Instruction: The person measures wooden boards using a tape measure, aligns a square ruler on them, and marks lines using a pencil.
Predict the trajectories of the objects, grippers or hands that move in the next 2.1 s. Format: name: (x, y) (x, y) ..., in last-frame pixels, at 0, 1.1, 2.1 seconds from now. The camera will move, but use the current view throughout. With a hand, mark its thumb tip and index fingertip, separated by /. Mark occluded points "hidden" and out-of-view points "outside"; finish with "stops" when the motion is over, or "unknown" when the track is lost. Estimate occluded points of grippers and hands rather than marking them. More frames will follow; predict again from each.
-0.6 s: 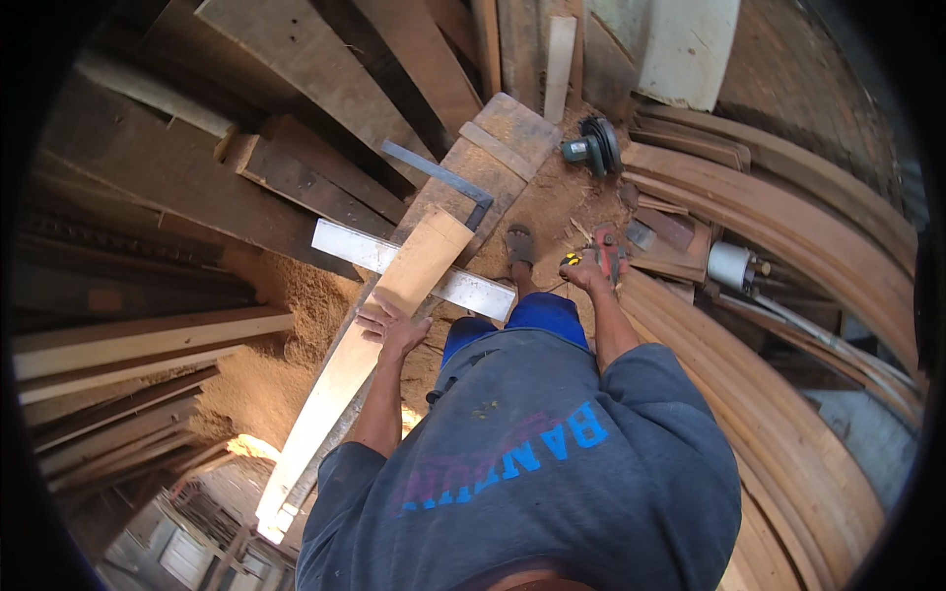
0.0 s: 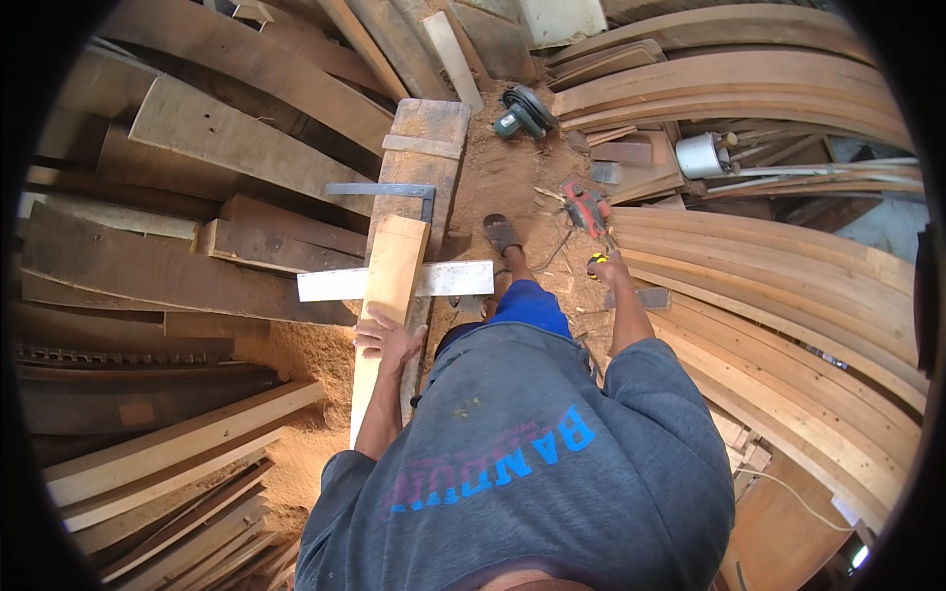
left hand: (428, 330)/(368, 312) (428, 324)/(372, 299) (412, 325)/(364, 281)
right hand: (590, 268)/(612, 252) (608, 309)/(612, 305) (474, 280)/(486, 250)

